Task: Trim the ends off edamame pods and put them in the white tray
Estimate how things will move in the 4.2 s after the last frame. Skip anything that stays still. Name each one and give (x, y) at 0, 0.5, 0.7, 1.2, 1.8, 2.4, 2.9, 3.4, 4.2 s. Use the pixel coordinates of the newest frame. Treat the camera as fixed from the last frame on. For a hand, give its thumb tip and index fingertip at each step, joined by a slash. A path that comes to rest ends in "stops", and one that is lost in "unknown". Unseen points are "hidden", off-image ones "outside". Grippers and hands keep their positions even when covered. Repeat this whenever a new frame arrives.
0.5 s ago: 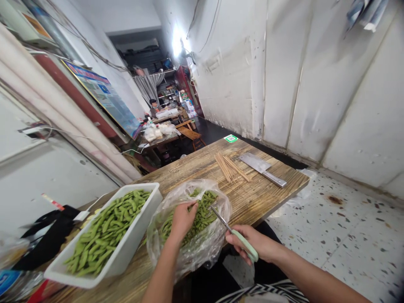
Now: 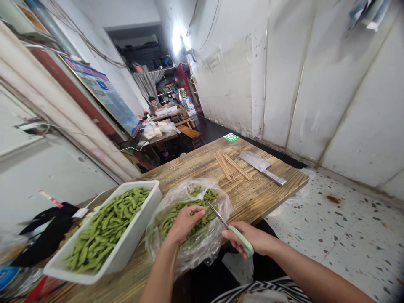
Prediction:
handful of green edamame pods: (201, 213) (203, 214) (199, 207) (203, 215) (192, 206) (193, 205) (203, 213) (206, 214) (199, 213)
left hand: (207, 211)/(207, 211) (209, 212)/(205, 216) (204, 207)/(200, 211) (206, 208)/(201, 214) (196, 204)/(197, 203) (199, 203)/(201, 205) (209, 211)/(209, 211) (212, 211)/(210, 215) (205, 208)/(199, 213)

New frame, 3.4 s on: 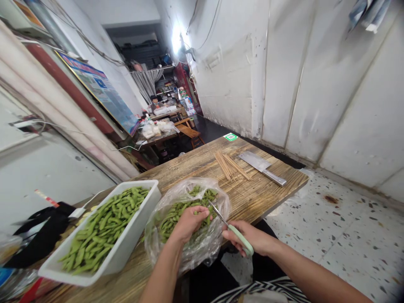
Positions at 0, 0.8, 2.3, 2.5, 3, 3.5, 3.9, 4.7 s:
scissors with pale green handles: (230, 227) (229, 230) (233, 230) (232, 230) (232, 236) (227, 227) (225, 230) (228, 231)
handful of green edamame pods: hidden hidden hidden hidden (183, 211) (195, 213) (202, 220) (201, 213)
left hand: (212, 211)/(210, 215) (204, 208)/(199, 213) unknown
right hand: (223, 233)/(228, 238) (222, 233)/(229, 244) (226, 235)/(227, 239) (226, 236)/(226, 239) (226, 242)/(226, 244) (221, 234)/(221, 237) (218, 242)/(222, 244) (221, 235)/(228, 246)

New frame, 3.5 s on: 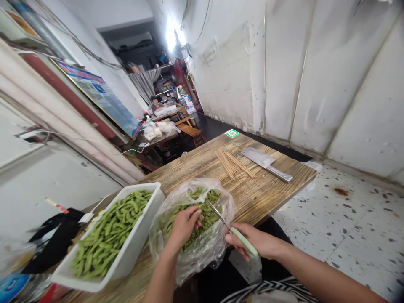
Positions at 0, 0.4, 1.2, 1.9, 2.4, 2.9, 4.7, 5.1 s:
scissors with pale green handles: (232, 230) (230, 233) (233, 234) (237, 227) (239, 231) (236, 233) (242, 228) (239, 232)
handful of green edamame pods: (198, 215) (206, 222) (205, 216) (194, 209) (207, 211) (213, 216) (213, 197) (209, 212)
left hand: (203, 212)/(205, 216) (210, 214)/(210, 226) (207, 210)/(202, 216) (197, 207)/(199, 203) (211, 208)/(213, 211) (216, 212)/(215, 219) (215, 200)/(218, 201) (213, 211)/(213, 209)
right hand: (225, 238)/(226, 240) (222, 247)/(227, 247) (226, 239)/(233, 249) (230, 231)/(238, 240) (231, 234)/(237, 242) (228, 239)/(238, 243) (235, 232)/(242, 239) (231, 241)/(234, 241)

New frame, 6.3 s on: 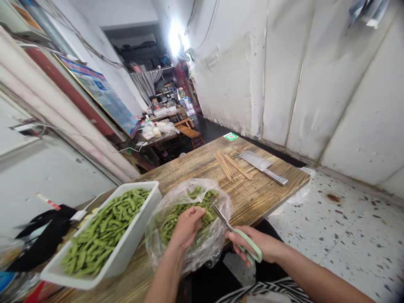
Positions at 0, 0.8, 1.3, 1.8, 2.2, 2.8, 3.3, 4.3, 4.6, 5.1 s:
scissors with pale green handles: (234, 231) (230, 232) (232, 232) (231, 234) (228, 236) (228, 241) (227, 239) stops
handful of green edamame pods: hidden hidden hidden hidden hidden (198, 230) (199, 227) (193, 217) (191, 215) (193, 223)
left hand: (206, 208)/(202, 215) (201, 214)/(196, 226) (40, 251)/(53, 242) (61, 231)/(49, 224) (175, 229)/(183, 225) (202, 224)/(201, 236) (200, 221)/(202, 223) unknown
right hand: (228, 234)/(234, 246) (222, 236)/(231, 245) (223, 237)/(228, 245) (224, 239)/(228, 244) (222, 242)/(224, 247) (220, 256)/(222, 254) (218, 248)/(223, 251) (221, 242)/(225, 248) stops

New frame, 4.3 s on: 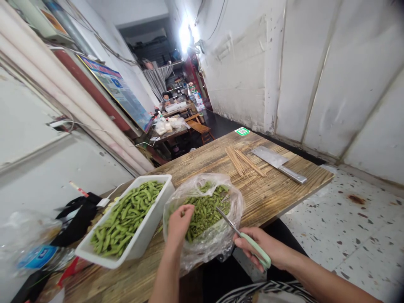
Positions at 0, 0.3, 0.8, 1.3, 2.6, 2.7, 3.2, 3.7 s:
handful of green edamame pods: (204, 211) (203, 209) (205, 217) (211, 219) (210, 215) (210, 216) (213, 218) (214, 217)
right hand: (234, 239)/(237, 245) (236, 241)/(238, 245) (233, 241)/(236, 244) (231, 246)/(235, 248) (229, 240)/(231, 245) (229, 240)/(231, 245) (230, 238)/(233, 243) (229, 241)/(232, 247)

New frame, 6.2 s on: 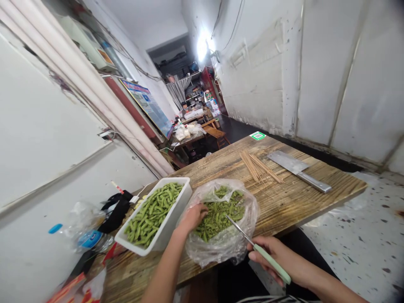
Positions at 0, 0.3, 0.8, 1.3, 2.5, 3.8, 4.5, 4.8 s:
scissors with pale green handles: (255, 247) (255, 247) (250, 243) (248, 243) (254, 239) stops
handful of green edamame pods: hidden (205, 208) (223, 221) (226, 224) (208, 220) (218, 212) (228, 226) (220, 219)
left hand: (207, 214)/(210, 214) (209, 208)/(211, 210) (225, 220)/(223, 216) (231, 225)/(229, 225) (209, 215)/(205, 214) (218, 206)/(218, 208) (232, 218)/(232, 228) (222, 211)/(220, 212)
right hand: (247, 253)/(249, 254) (248, 252)/(250, 254) (241, 256)/(245, 253) (239, 254)/(247, 256) (246, 243)/(253, 252) (245, 246)/(246, 251) (243, 248)/(252, 253) (246, 244)/(248, 250)

